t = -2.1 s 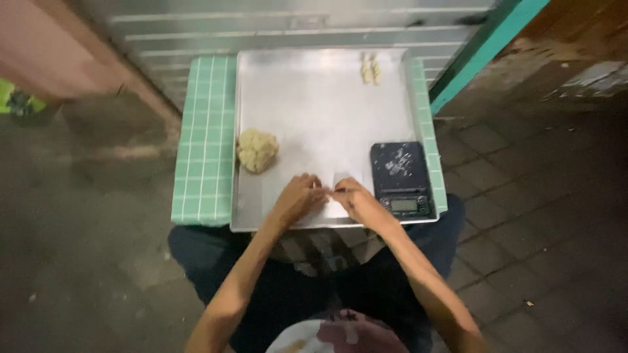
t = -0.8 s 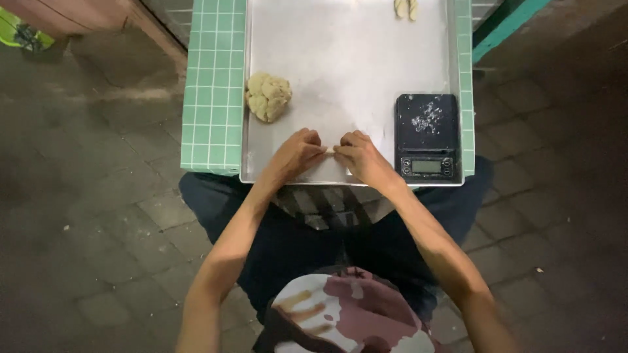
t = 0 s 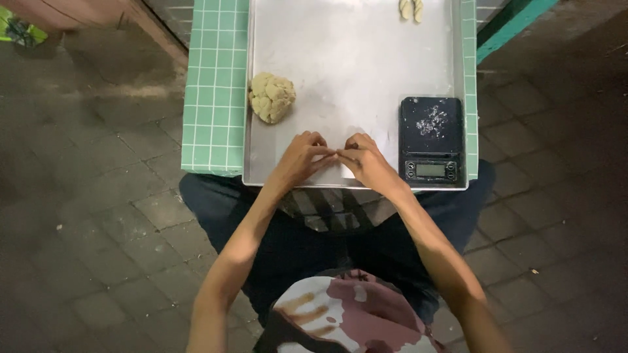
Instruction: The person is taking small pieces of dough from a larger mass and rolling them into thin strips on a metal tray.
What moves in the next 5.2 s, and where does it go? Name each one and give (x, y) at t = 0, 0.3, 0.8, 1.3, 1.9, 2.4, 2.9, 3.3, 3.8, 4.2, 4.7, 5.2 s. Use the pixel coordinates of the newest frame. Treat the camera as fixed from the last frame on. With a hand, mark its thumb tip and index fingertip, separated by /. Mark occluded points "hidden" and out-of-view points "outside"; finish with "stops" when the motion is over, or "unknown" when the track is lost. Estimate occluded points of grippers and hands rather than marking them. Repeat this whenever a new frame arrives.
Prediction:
small strip of dough: (336, 154) (335, 159) (339, 159) (345, 159) (338, 148) (338, 148) (348, 133) (353, 135) (355, 140) (357, 139) (351, 142) (346, 143)
left hand: (334, 159)/(334, 154) (332, 163)/(330, 163) (336, 163)/(334, 161) (339, 163)/(336, 159) (338, 150)/(336, 148) (338, 153)/(334, 150) (341, 138)/(342, 137) (351, 139)/(351, 132) (351, 143)/(353, 140) (352, 146)/(356, 138) (344, 143)/(344, 137) (341, 145)/(341, 142)
right hand: (338, 159)/(336, 157) (340, 166)/(338, 164) (343, 166)/(341, 162) (347, 162)/(346, 161) (341, 151)/(340, 147) (343, 153)/(341, 150) (351, 136)/(350, 139) (356, 136)/(360, 139) (358, 144)/(361, 147) (355, 146)/(356, 137) (355, 149)/(357, 148) (348, 148)/(349, 145)

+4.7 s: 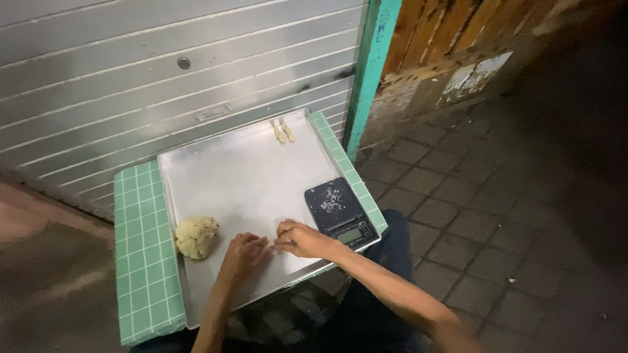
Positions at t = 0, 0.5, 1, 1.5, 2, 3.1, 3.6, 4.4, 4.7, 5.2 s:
small strip of dough: (272, 244) (270, 246) (266, 249) (262, 251) (261, 246) (260, 255) (268, 252) (269, 239) (269, 235) hidden
left hand: (268, 247)/(268, 243) (267, 250)/(268, 248) (267, 252)/(264, 253) (261, 254)/(259, 253) (260, 253)/(264, 244) (260, 258)/(259, 256) (293, 249)/(276, 227) (271, 202)/(255, 187) (285, 228)/(268, 210) (295, 266)/(281, 241)
right hand: (275, 249)/(277, 247) (270, 250)/(271, 247) (268, 252)/(271, 250) (265, 253)/(269, 250) (265, 253)/(261, 248) (263, 257)/(262, 255) (296, 254)/(279, 238) (309, 281)/(299, 268) (307, 291)/(297, 278) (295, 291)/(285, 270)

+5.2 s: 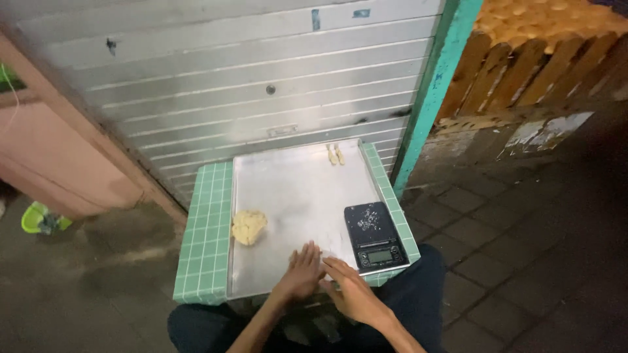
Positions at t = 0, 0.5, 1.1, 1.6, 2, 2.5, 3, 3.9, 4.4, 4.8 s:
small strip of dough: hidden hidden (306, 234) (318, 250) (313, 246) (316, 243) (316, 242) (317, 240) (317, 242) (317, 245)
left hand: (326, 271)/(318, 247) (312, 208)/(305, 189) (322, 234)/(314, 212) (316, 260)/(321, 246) (308, 246)/(308, 246) (314, 244)/(314, 244) stops
right hand: (321, 285)/(317, 265) (329, 281)/(325, 261) (325, 283)/(322, 262) (321, 258)/(320, 244) (317, 246)/(317, 245) (319, 244)/(318, 243) (318, 243)/(318, 241) (319, 241)/(318, 241) (320, 244)/(320, 246) (319, 247)/(323, 250)

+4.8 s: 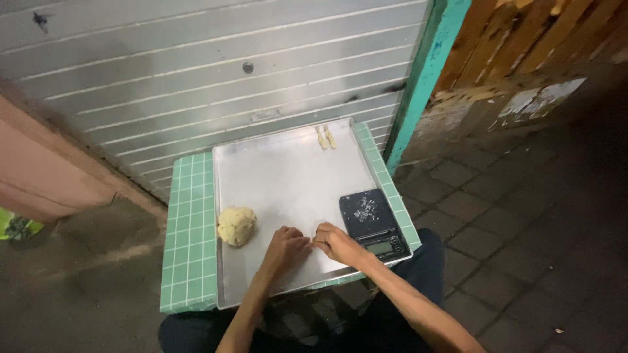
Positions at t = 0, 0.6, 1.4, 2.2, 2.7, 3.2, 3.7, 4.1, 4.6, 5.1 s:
small strip of dough: (310, 242) (310, 245) (305, 241) (295, 246) (292, 245) (292, 248) (305, 238) (299, 224) hidden hidden
left hand: (309, 242)/(308, 243) (305, 246)/(305, 246) (304, 243)/(300, 246) (295, 247)/(292, 247) (294, 246)/(291, 248) (290, 250)/(288, 250) (316, 258)/(311, 240) (313, 233)/(295, 212) (303, 200)/(289, 181) (313, 262)/(307, 224)
right hand: (313, 245)/(318, 249) (316, 243)/(318, 249) (309, 244)/(313, 248) (301, 244)/(300, 246) (298, 247)/(296, 246) (298, 249)/(298, 249) (312, 243)/(305, 237) (323, 248)/(317, 237) (330, 256)/(323, 244) (315, 269)/(310, 257)

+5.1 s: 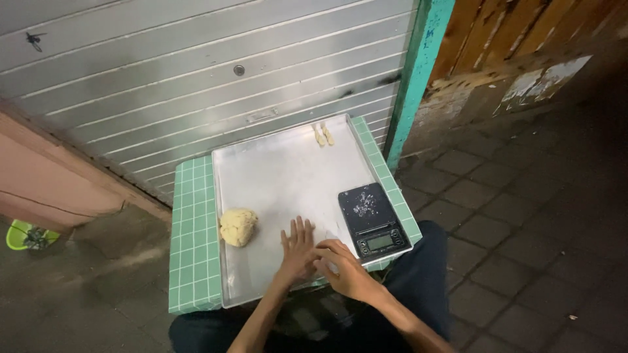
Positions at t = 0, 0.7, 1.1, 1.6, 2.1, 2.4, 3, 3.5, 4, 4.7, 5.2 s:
small strip of dough: hidden hidden hidden (300, 239) (309, 242) (307, 227) (302, 220) stops
left hand: (316, 259)/(308, 221) (305, 201)/(289, 186) (303, 200)/(291, 185) (322, 234)/(312, 211) (311, 244)/(311, 236) (308, 229)/(306, 231) (306, 220)/(306, 221) (307, 221)/(304, 228) (304, 225)/(307, 231) (301, 224)/(303, 223) (301, 224)/(305, 222)
right hand: (314, 266)/(309, 254) (321, 264)/(314, 251) (320, 260)/(312, 248) (321, 250)/(316, 246) (316, 248)/(315, 240) (311, 230)/(309, 230) (304, 216)/(304, 220) (306, 218)/(304, 221) (304, 220)/(300, 219) (303, 221)/(302, 225) (302, 225)/(294, 216)

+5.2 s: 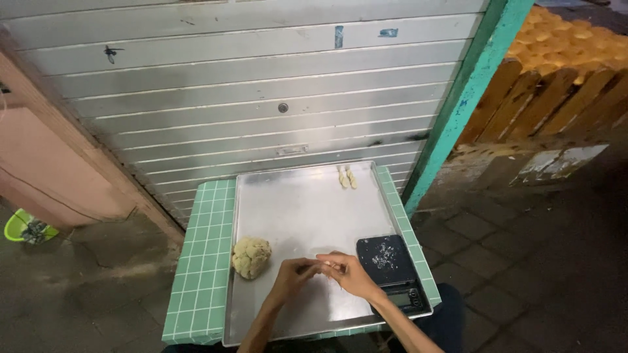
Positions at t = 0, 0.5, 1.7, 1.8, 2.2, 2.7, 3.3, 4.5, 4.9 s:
small strip of dough: (325, 263) (323, 265) (322, 273) (319, 275) (320, 276) (319, 274) (317, 279) (325, 271) (323, 271)
left hand: (321, 267)/(324, 264) (320, 265)/(319, 280) (317, 273)/(319, 285) (317, 273)/(319, 287) (319, 277)/(319, 285) (319, 276)/(319, 284) (316, 277)/(315, 291) (313, 273)/(316, 273) (314, 275)/(315, 272)
right hand: (322, 267)/(314, 257) (322, 269)/(317, 257) (319, 278)/(312, 278) (316, 278)/(311, 281) (319, 276)/(313, 273) (320, 278)/(314, 271) (320, 276)/(317, 283) (324, 274)/(320, 273) (326, 271)/(323, 273)

